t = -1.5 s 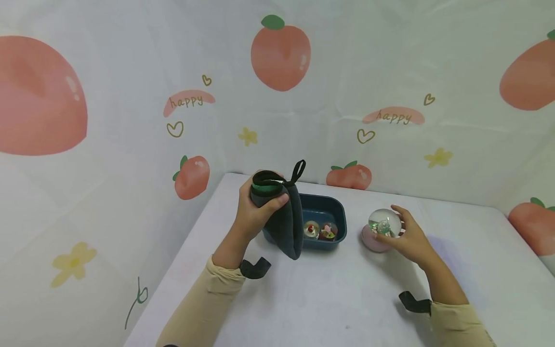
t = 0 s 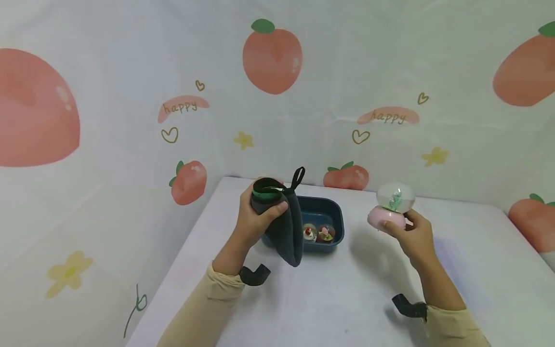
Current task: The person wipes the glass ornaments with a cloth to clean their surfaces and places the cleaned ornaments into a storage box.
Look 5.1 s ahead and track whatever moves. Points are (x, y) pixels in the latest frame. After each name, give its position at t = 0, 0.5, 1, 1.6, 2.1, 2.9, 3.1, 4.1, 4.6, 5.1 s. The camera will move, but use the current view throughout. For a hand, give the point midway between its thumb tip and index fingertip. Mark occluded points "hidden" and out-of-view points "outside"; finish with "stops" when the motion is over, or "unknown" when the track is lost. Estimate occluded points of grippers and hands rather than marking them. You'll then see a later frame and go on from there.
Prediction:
dark gray cleaning cloth: (283, 222) (287, 223) (285, 224) (286, 234) (284, 228) (283, 231) stops
snow globe with pink base: (391, 207) (344, 215) (321, 216) (315, 219) (308, 209) (310, 209) (310, 209) (312, 215) stops
left hand: (281, 194) (284, 195) (284, 193) (296, 200) (287, 194) (291, 196) (291, 197) (294, 200) stops
right hand: (387, 217) (344, 228) (320, 228) (316, 226) (322, 209) (323, 211) (327, 205) (326, 210) (327, 219) (324, 217)

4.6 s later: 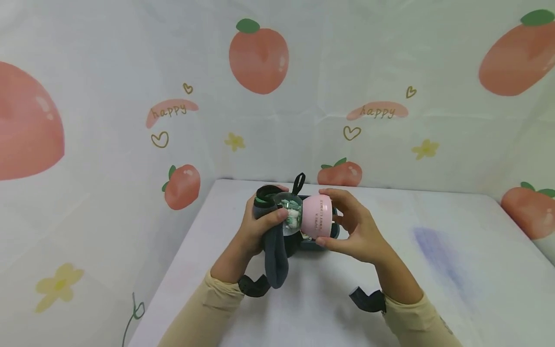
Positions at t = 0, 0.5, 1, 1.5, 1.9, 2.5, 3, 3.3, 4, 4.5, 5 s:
dark gray cleaning cloth: (274, 235) (276, 235) (275, 233) (273, 231) (274, 230) (275, 232) (278, 228) (280, 228) (282, 228) (283, 228) (279, 237)
snow globe with pink base: (302, 214) (303, 213) (301, 213) (300, 213) (298, 212) (302, 216) (315, 208) (339, 200) (344, 201) (330, 208) (316, 217)
right hand: (318, 217) (315, 215) (315, 210) (312, 220) (313, 209) (306, 222) (317, 214) (331, 198) (338, 195) (331, 205) (321, 212)

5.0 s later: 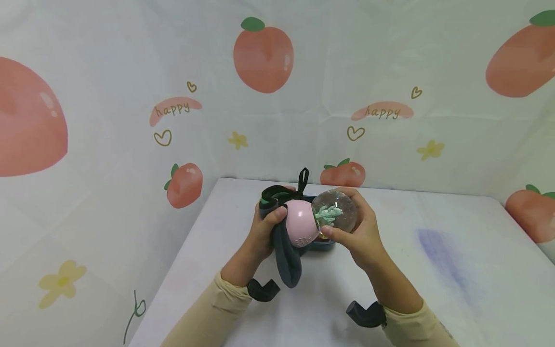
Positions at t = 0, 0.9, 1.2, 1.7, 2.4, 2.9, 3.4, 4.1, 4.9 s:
snow globe with pink base: (320, 217) (312, 214) (313, 218) (312, 216) (311, 218) (311, 217) (310, 218) stops
left hand: (288, 198) (300, 205) (301, 208) (301, 208) (299, 211) (297, 210) (297, 210) (297, 209) (293, 204)

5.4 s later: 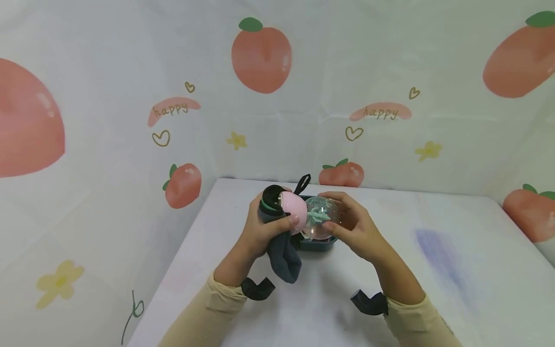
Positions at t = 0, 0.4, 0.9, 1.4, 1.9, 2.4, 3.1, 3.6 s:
dark gray cleaning cloth: (280, 236) (275, 232) (274, 224) (273, 224) (272, 224) (273, 225) (280, 229) (290, 241)
snow globe with pink base: (310, 215) (308, 210) (325, 190) (317, 198) (316, 205) (315, 208) stops
left hand: (293, 205) (287, 200) (276, 192) (277, 193) (277, 193) (280, 195) (288, 201) (310, 226)
right hand: (318, 214) (319, 216) (335, 193) (316, 196) (311, 201) (311, 204) (317, 204) (330, 210)

